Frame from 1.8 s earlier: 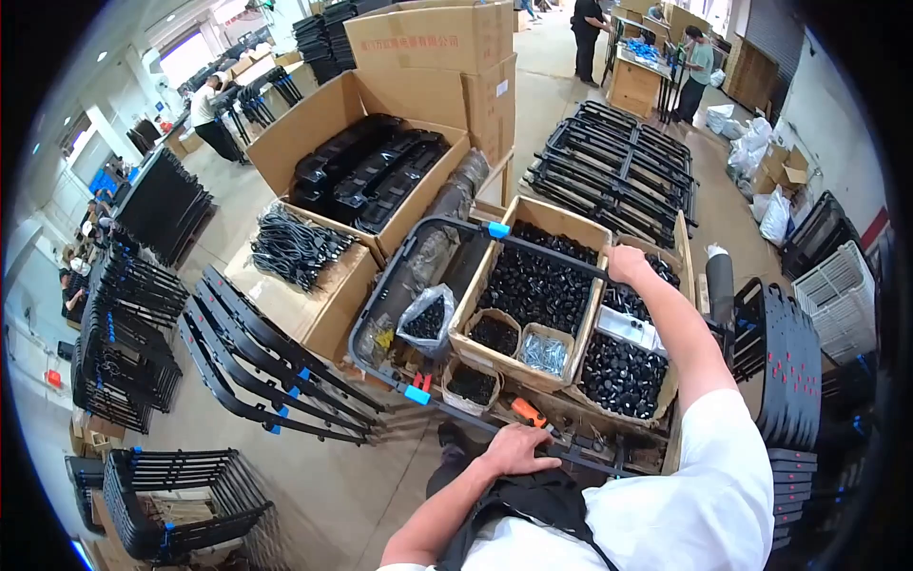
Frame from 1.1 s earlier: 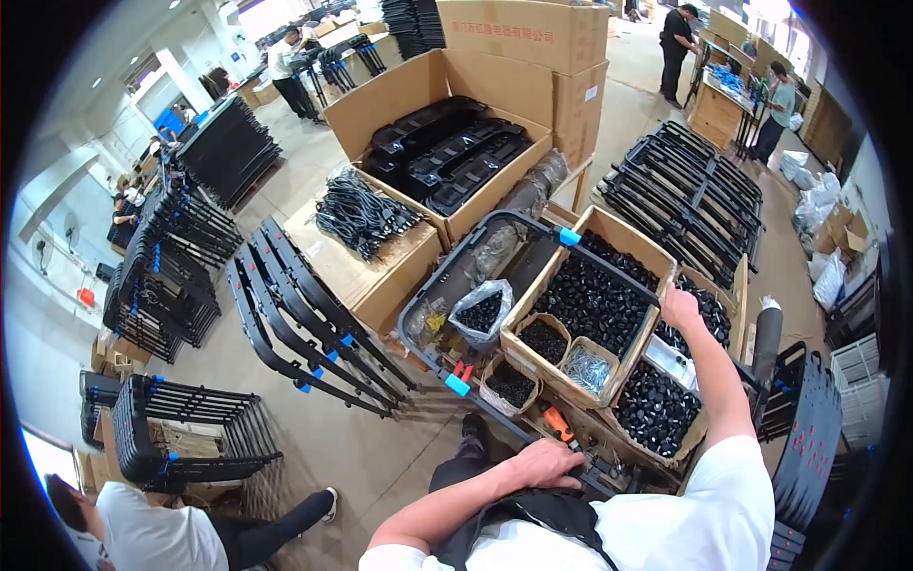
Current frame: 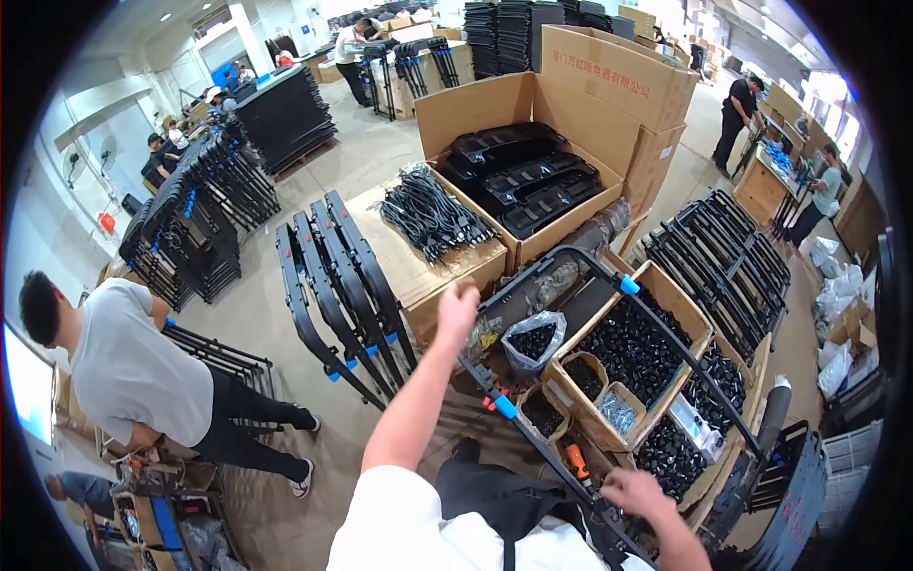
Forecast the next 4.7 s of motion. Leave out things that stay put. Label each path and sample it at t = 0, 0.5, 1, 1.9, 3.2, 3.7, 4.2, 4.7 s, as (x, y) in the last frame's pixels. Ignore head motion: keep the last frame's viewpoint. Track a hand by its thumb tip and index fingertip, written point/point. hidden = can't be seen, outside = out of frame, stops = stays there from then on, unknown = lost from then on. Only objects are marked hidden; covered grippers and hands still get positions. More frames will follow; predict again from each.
black power cord with exposed wire ends: hidden hidden (397, 213) (475, 211) (557, 423) stops
left hand: (474, 291)/(472, 283) (416, 216)/(408, 221) (409, 216)/(399, 224) (477, 238)/(481, 253) (547, 438)/(535, 429) (544, 439)/(534, 428) (541, 443)/(531, 432) (540, 445)/(530, 434)
right hand: (605, 495)/(611, 487) (617, 501)/(619, 525) (598, 513)/(613, 524) (590, 530)/(617, 522) (605, 534)/(616, 527) (602, 541)/(612, 539) (605, 526)/(613, 523) (601, 539)/(612, 535)

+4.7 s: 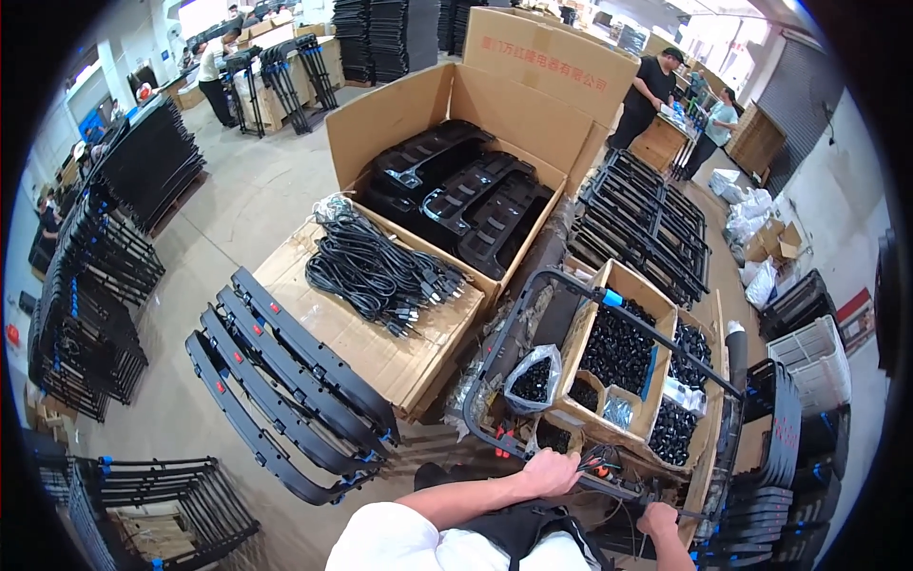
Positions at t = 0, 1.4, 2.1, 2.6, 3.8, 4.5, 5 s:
black power cord with exposed wire ends: (585, 458) (594, 450) (593, 455) (597, 439) (580, 441) (533, 500) (530, 506)
left hand: (580, 477)/(565, 469) (589, 468)/(575, 461) (588, 479)/(575, 492) (590, 474)/(575, 485) (536, 514)/(519, 512) (506, 474)/(510, 454) (509, 483)/(518, 480)
right hand: (646, 517)/(652, 510) (634, 483)/(631, 474) (615, 421)/(600, 431) (635, 385)/(630, 390) (633, 344)/(627, 353) (531, 493)/(533, 509) (520, 500)/(526, 513)

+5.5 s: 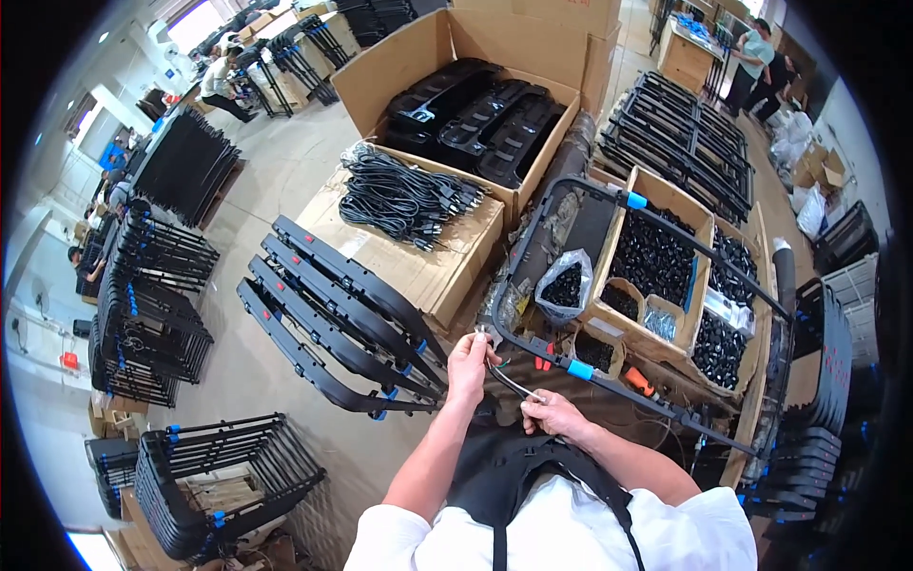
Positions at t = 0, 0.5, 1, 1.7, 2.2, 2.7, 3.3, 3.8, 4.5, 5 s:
black power cord with exposed wire ends: (525, 394) (535, 407) (537, 410) (529, 405) (525, 401) (515, 394) (514, 384) (520, 381) (519, 353) (510, 357)
left hand: (480, 334)/(489, 339) (510, 358)/(515, 363) (521, 361)/(527, 363) (517, 355)/(520, 366) (516, 354)/(520, 361) (515, 356)/(522, 363) (497, 357)/(511, 362) (516, 385)/(518, 393) (507, 375)/(510, 378) (501, 383)/(504, 383)
right hand: (523, 406)/(524, 408) (534, 417)/(548, 413) (538, 419)/(550, 418) (532, 416)/(536, 420) (525, 412)/(525, 417) (516, 404)/(511, 404) (510, 393)/(505, 399) (524, 388)/(528, 390) (554, 307)/(546, 317) (543, 279)/(537, 289)

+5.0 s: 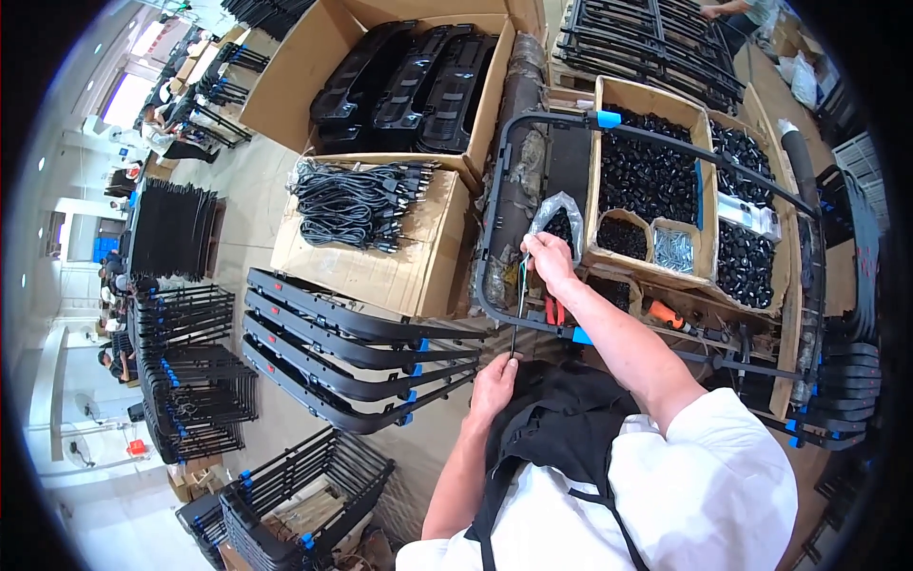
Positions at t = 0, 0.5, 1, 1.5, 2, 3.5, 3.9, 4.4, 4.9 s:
black power cord with exposed wire ends: (515, 331) (516, 324) (520, 319) (518, 313) (518, 309) (513, 293) (521, 289) (529, 279) (525, 279)
left hand: (513, 361)/(517, 357) (515, 352)/(524, 349) (523, 347)/(532, 340) (519, 345)/(527, 338) (518, 347)/(527, 341) (517, 321)/(522, 325) (517, 322)/(523, 325) (529, 317)/(533, 307) (531, 312)/(534, 311)
right hand: (528, 238)/(525, 250) (513, 233)/(511, 245) (530, 242)/(524, 239) (523, 302)/(526, 299) (542, 266)/(545, 264) (506, 243)/(511, 251) (567, 233)/(565, 234) (576, 241)/(574, 236) (569, 241)/(567, 235)

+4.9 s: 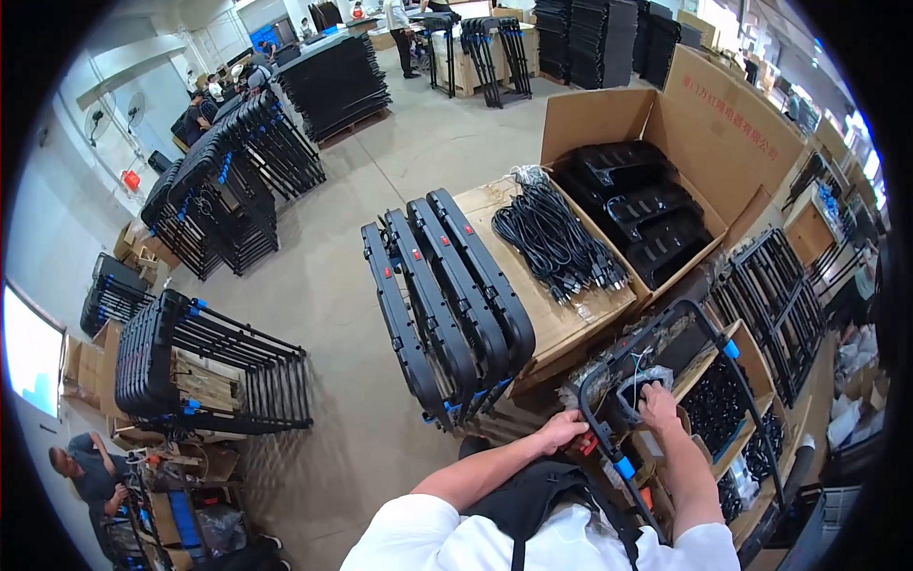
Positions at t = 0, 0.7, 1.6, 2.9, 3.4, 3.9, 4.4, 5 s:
small black plastic cord clip: hidden hidden (656, 390) (574, 430) (572, 421) (574, 426) (568, 427) (567, 428)
left hand: (588, 424)/(589, 426) (587, 426)/(590, 427) (583, 427)/(582, 433) (579, 425)/(572, 432) (567, 436)/(561, 440) (568, 430)/(567, 432) (561, 434)/(562, 439) (562, 433)/(560, 439)
right hand: (642, 401)/(644, 397) (639, 401)/(643, 395) (661, 394)/(656, 395) (579, 433)/(572, 427) stops

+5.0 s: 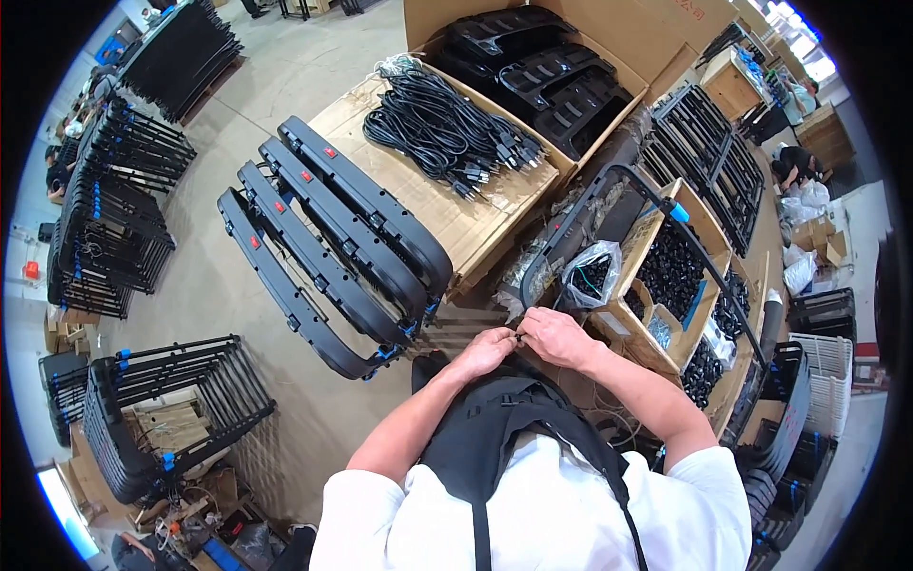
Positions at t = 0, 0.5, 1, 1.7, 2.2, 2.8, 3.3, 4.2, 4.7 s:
black power cord with exposed wire ends: (549, 307) (547, 310) (542, 324) (537, 309) (533, 304) (533, 294) (554, 278) (566, 298) (564, 297)
red-handled pliers: (546, 333) (546, 333) (545, 329) (526, 372) (519, 367) (521, 368) (522, 364) (522, 357) (535, 359)
left hand: (514, 342)/(515, 347) (513, 346)/(513, 348) (521, 351)/(520, 355) (521, 336)/(522, 344) (514, 334)/(508, 340) (514, 328)/(507, 328) (552, 294)/(540, 283) (562, 306)/(546, 299) (562, 305)/(545, 298)
right hand: (527, 340)/(528, 334) (528, 361)/(530, 348) (544, 330)/(558, 334) (516, 392)/(540, 367) (514, 393)/(533, 359) (513, 394)/(541, 354) (508, 390)/(541, 349) (499, 368)/(535, 342) (515, 369)/(540, 345)

